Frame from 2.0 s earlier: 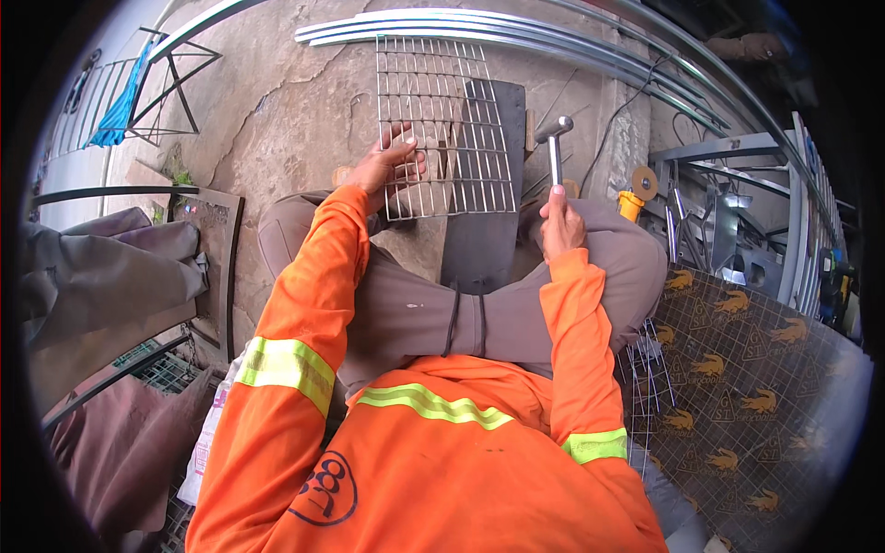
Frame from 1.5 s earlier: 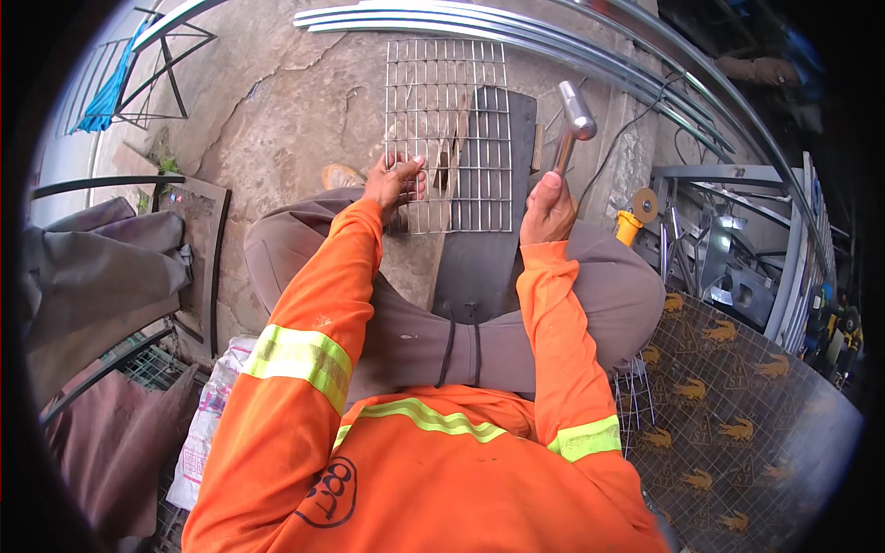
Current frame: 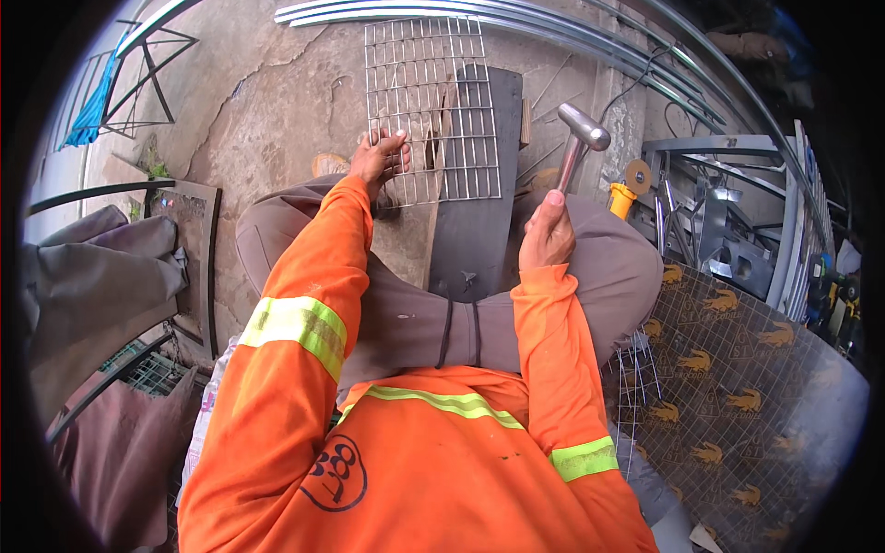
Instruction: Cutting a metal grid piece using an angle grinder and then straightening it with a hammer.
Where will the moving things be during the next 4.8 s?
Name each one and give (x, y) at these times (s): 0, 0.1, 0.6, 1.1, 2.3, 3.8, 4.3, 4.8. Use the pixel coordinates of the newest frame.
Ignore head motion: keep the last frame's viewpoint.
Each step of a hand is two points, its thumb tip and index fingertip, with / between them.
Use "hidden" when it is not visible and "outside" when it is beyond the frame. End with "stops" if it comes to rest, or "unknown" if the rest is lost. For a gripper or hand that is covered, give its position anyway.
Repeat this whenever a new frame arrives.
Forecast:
wire grid panel: (430, 111) (431, 111) (430, 104) (445, 134) (439, 113) (448, 129) (443, 137) (440, 151)
steel hammer: (573, 155) (557, 168) (512, 162) (520, 148) (528, 126) (528, 122) (558, 91) (574, 72)
left hand: (403, 135)/(396, 139) (403, 136)/(397, 140) (404, 131)/(397, 134) (414, 162)/(404, 164) (410, 139)/(403, 144) (421, 157)/(410, 159) (415, 164)/(401, 167) (414, 180)/(402, 187)
right hand: (554, 196)/(531, 215) (546, 207)/(524, 217) (517, 194)/(513, 230) (514, 173)/(512, 197) (522, 159)/(520, 190) (536, 139)/(529, 168) (543, 129)/(534, 157) (556, 112)/(538, 136)

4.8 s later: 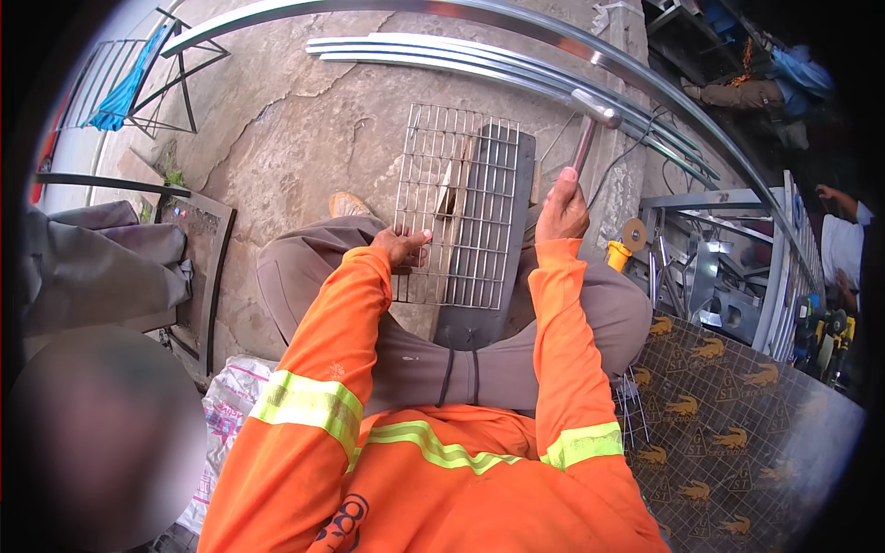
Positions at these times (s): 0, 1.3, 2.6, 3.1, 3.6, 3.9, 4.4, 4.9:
wire grid panel: (455, 205) (461, 191) (467, 155) (467, 156) (470, 158) (468, 168) (455, 189) (478, 157)
steel hammer: (584, 141) (538, 213) (536, 213) (538, 219) (538, 219) (538, 223) (539, 220) (585, 206)
left hand: (429, 230)/(416, 235) (402, 188)/(406, 195) (380, 127)/(407, 139) (382, 129)/(408, 139) (391, 127)/(419, 142) (383, 125)/(416, 151) (375, 141)/(415, 164) (523, 174)/(478, 139)
right hand: (565, 179)/(546, 199) (537, 229)/(525, 262) (529, 232)/(522, 260) (537, 235)/(528, 264) (539, 235)/(529, 265) (538, 235)/(529, 265) (537, 235)/(529, 264) (573, 231)/(551, 255)

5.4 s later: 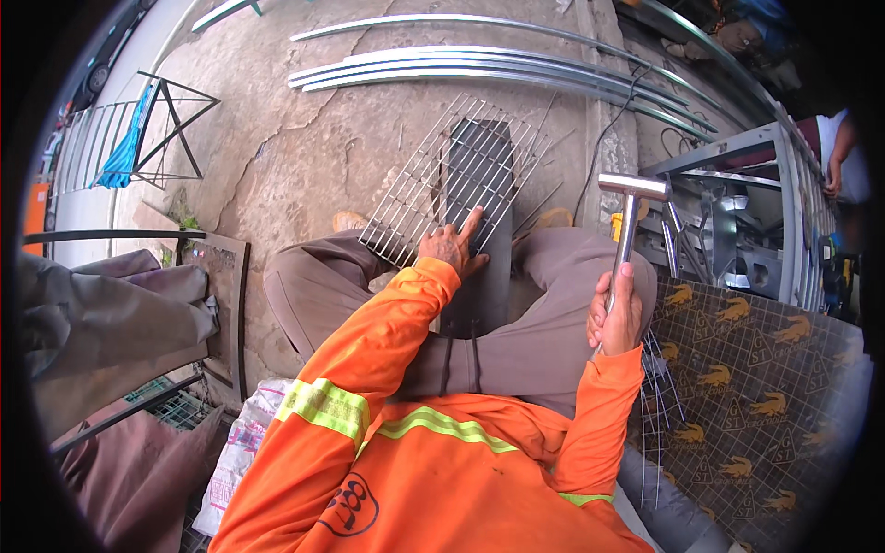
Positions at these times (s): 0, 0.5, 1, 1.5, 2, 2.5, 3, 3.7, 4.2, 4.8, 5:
wire grid panel: (454, 182) (465, 198) (467, 176) (468, 176) (460, 174) stops
steel hammer: (626, 228) (612, 228) (617, 226) (711, 343) (609, 354) (605, 360) (605, 360) hidden hidden hidden hidden
blue flap disc: hidden hidden hidden hidden hidden (811, 243) (812, 236) (817, 256) (661, 158) (479, 190) (479, 191)
yellow angle grinder: (617, 225) (617, 225) (617, 225) (617, 225) (617, 225) (617, 225) (617, 225) (617, 225) (617, 225) (617, 225) (627, 247)
left hand: (485, 262)/(476, 206) (457, 276)/(473, 228) (410, 212)/(446, 192) (443, 243)/(459, 215) (436, 251)/(451, 219) (434, 251)/(448, 219) (434, 250)/(445, 220) (449, 249)/(453, 222) (468, 213)/(465, 200) (470, 226)/(472, 206) (468, 223)/(464, 210)
right hand: (634, 265)/(603, 290) (618, 261)/(592, 286) (621, 258)/(593, 283) (691, 360)/(663, 358) (584, 375)/(592, 374) (560, 358)/(562, 358) (811, 251)/(817, 247) (807, 263)/(813, 264) (674, 196)/(679, 180) (641, 211)/(649, 211) (632, 260)/(651, 268)

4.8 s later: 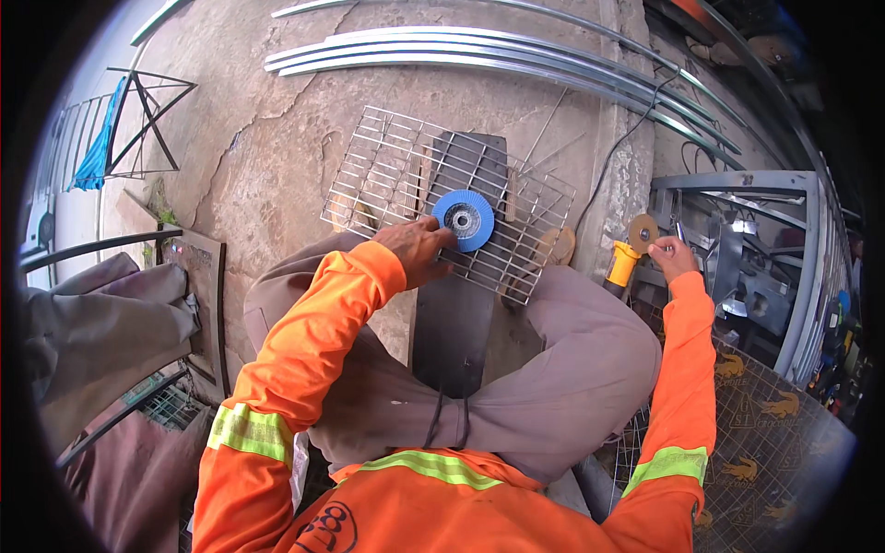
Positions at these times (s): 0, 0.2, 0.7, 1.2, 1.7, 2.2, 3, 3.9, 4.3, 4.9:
yellow angle grinder: (624, 264) (626, 268) (636, 260) (721, 368) (504, 333) (611, 396) (599, 402) (602, 397) (590, 402) (598, 383)
left hand: (448, 270)/(453, 243) (445, 269)/(442, 249) (490, 281)/(481, 261) (545, 338)/(561, 269) (509, 362)/(481, 277) (628, 428)/(605, 318) (628, 402)/(616, 317) (622, 398)/(623, 311) (610, 401)/(612, 314) (621, 403)/(613, 310)
right hand: (649, 247)/(657, 245) (629, 287)/(648, 294) (618, 274)/(639, 277) (694, 401)/(705, 362) (489, 394)/(538, 348) (572, 450)/(632, 403) (724, 351)/(715, 314) (658, 341)/(691, 319) (633, 366)/(656, 344) (695, 384)/(706, 368)

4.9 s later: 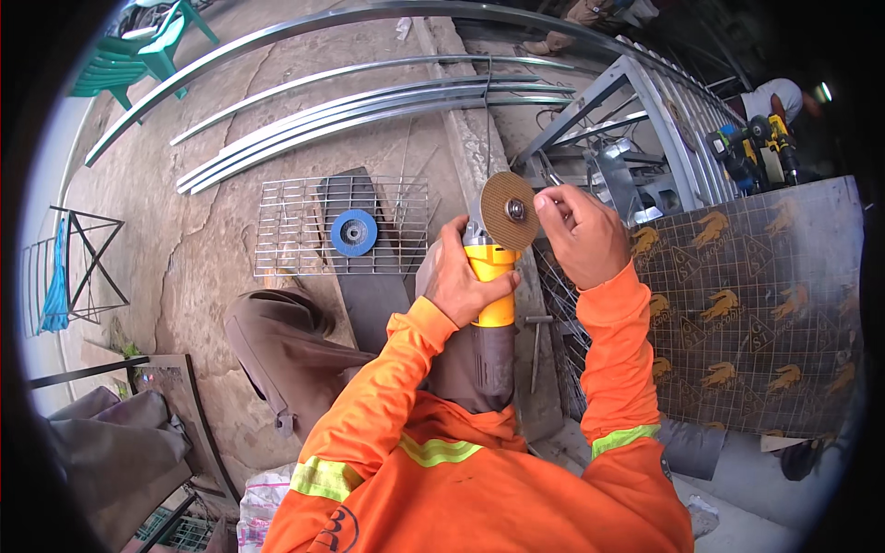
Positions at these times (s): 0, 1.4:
right hand: (543, 214)/(549, 203) (511, 219)/(519, 188)

